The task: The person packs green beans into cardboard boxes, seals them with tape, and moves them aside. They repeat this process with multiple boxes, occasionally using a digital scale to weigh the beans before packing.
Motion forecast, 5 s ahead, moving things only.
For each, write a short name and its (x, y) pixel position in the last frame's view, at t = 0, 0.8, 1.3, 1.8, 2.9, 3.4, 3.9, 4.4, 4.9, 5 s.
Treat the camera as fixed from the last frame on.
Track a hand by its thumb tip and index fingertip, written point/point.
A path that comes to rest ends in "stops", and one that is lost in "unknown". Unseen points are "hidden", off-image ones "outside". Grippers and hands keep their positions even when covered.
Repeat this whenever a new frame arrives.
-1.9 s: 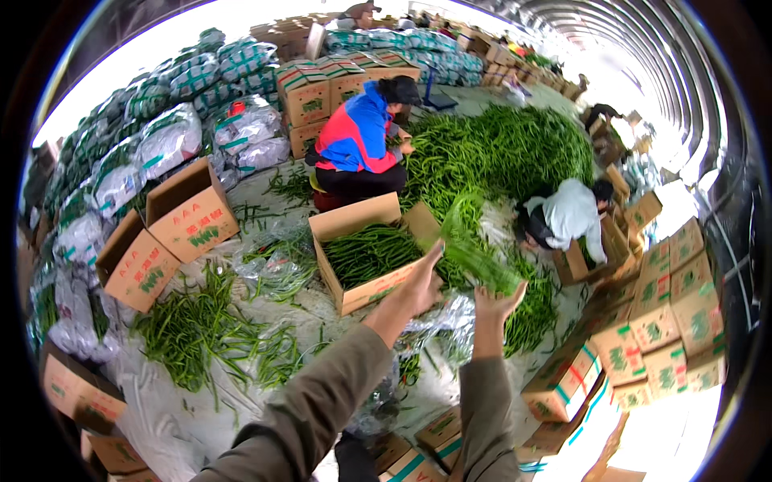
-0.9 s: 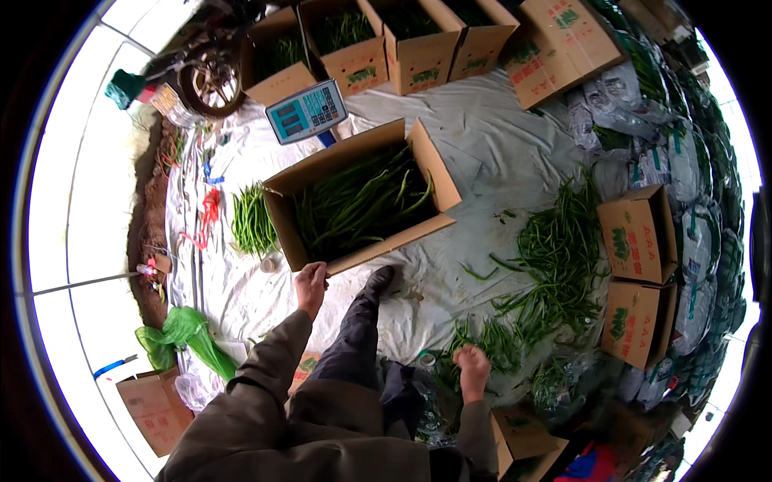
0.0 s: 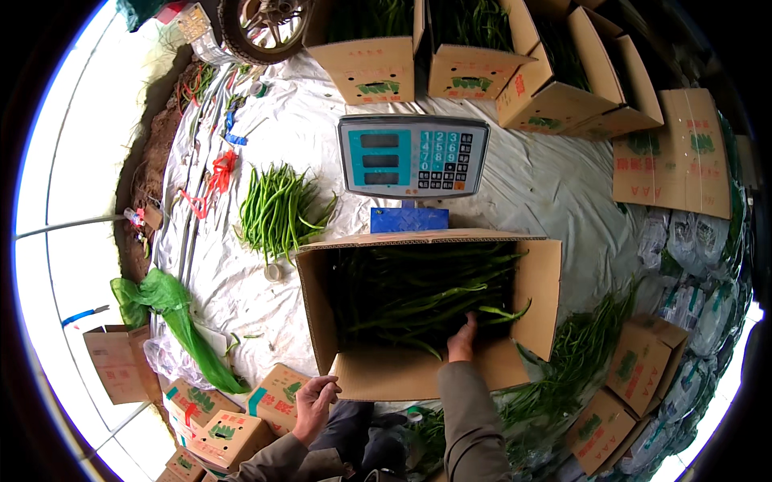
handful of long curved green peppers: (480, 308) (463, 307) (475, 311) (480, 316) (513, 368) (536, 391) (544, 394) (579, 402) (627, 464) (633, 468)
left hand: (330, 383)/(335, 379) (336, 378)/(339, 374) (347, 378)/(348, 373) (345, 377)/(347, 372) (388, 328)/(387, 301) (433, 341)/(458, 293) (418, 338)/(449, 308) (437, 334)/(462, 300) (429, 327)/(453, 310) (423, 319)/(441, 303)
right hand: (469, 307)/(462, 300) (451, 299)/(450, 298) (455, 299)/(460, 297) (459, 302)/(461, 298) (484, 366)/(494, 368) (496, 398)/(506, 394) (508, 411)/(528, 400) (530, 423)/(543, 410) (576, 461)/(592, 444) (588, 463)/(598, 450)

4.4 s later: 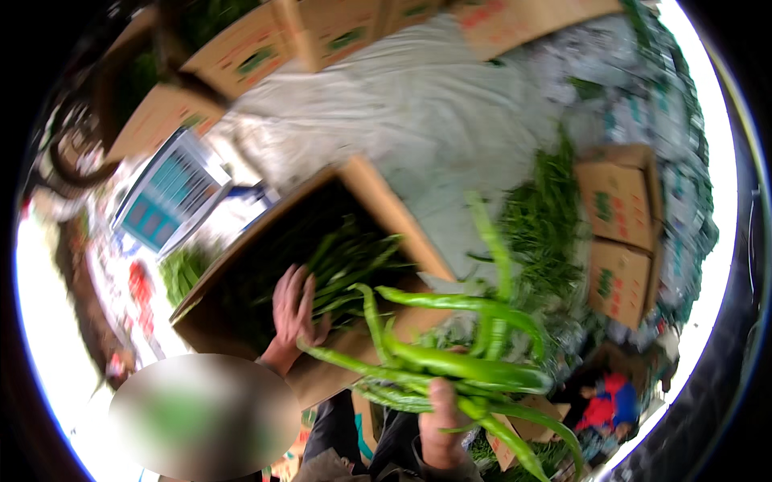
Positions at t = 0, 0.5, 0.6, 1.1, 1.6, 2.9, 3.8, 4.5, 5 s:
handful of long curved green peppers: (452, 359) (554, 399) (571, 397) (683, 330) (680, 327) (688, 279) (745, 204) hidden hidden
empty open cardboard box: (619, 196) (619, 196) (619, 196) (619, 196) (619, 196) (634, 187) (592, 250) (509, 138) (464, 103)
left hand: (325, 313)/(312, 273) (317, 310)/(323, 283) (303, 308)/(306, 285) (373, 234)/(370, 236) (587, 174)/(580, 169) (650, 145)/(647, 145) (680, 246)/(671, 246) (621, 205)/(606, 206) (599, 252)/(581, 253)
right hand: (437, 383)/(459, 353) (524, 421)/(546, 383) (549, 417)/(563, 389) (682, 344)/(683, 324) (688, 321)/(682, 319) (694, 266)/(687, 279) (747, 199)/(741, 218) unknown

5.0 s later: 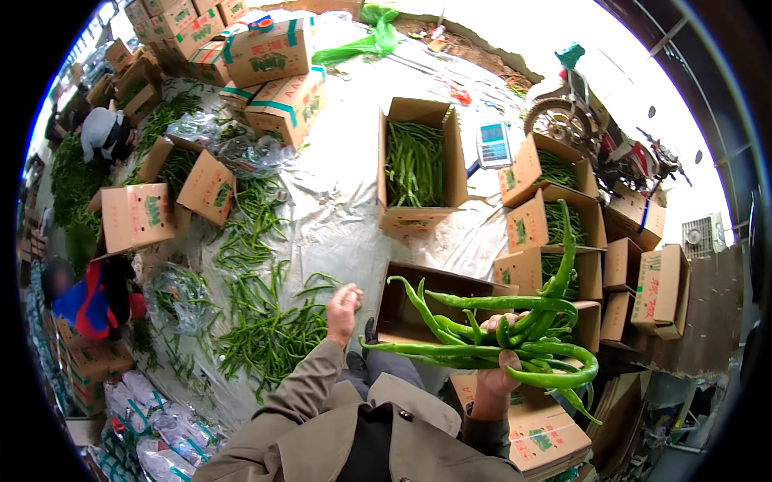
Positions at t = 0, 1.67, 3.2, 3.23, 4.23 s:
handful of long curved green peppers: (501, 337) (334, 119) hidden hidden hidden
left hand: (352, 293)/(355, 285) (340, 129)/(340, 125) (360, 70)/(359, 74) (366, 64)/(365, 68) (444, 114)/(450, 112)
right hand: (507, 354)/(524, 312) (330, 119)/(329, 120) (378, 73)/(373, 80) (384, 68)/(378, 75) (443, 126)/(437, 141)

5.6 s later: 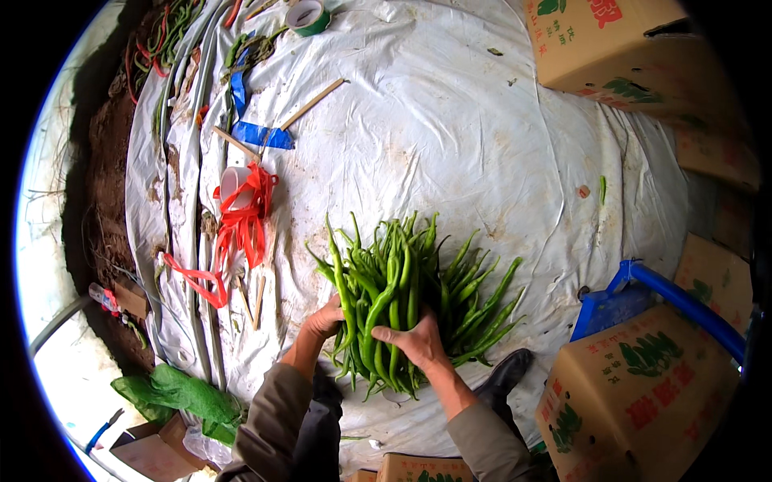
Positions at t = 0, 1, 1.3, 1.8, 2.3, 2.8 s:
large bundle of green peppers: (381, 304) (268, 396) hidden hidden hidden hidden
left hand: (354, 312)/(369, 286) (245, 439)/(265, 352) unknown
right hand: (377, 328)/(392, 298) (265, 472)/(288, 409) unknown

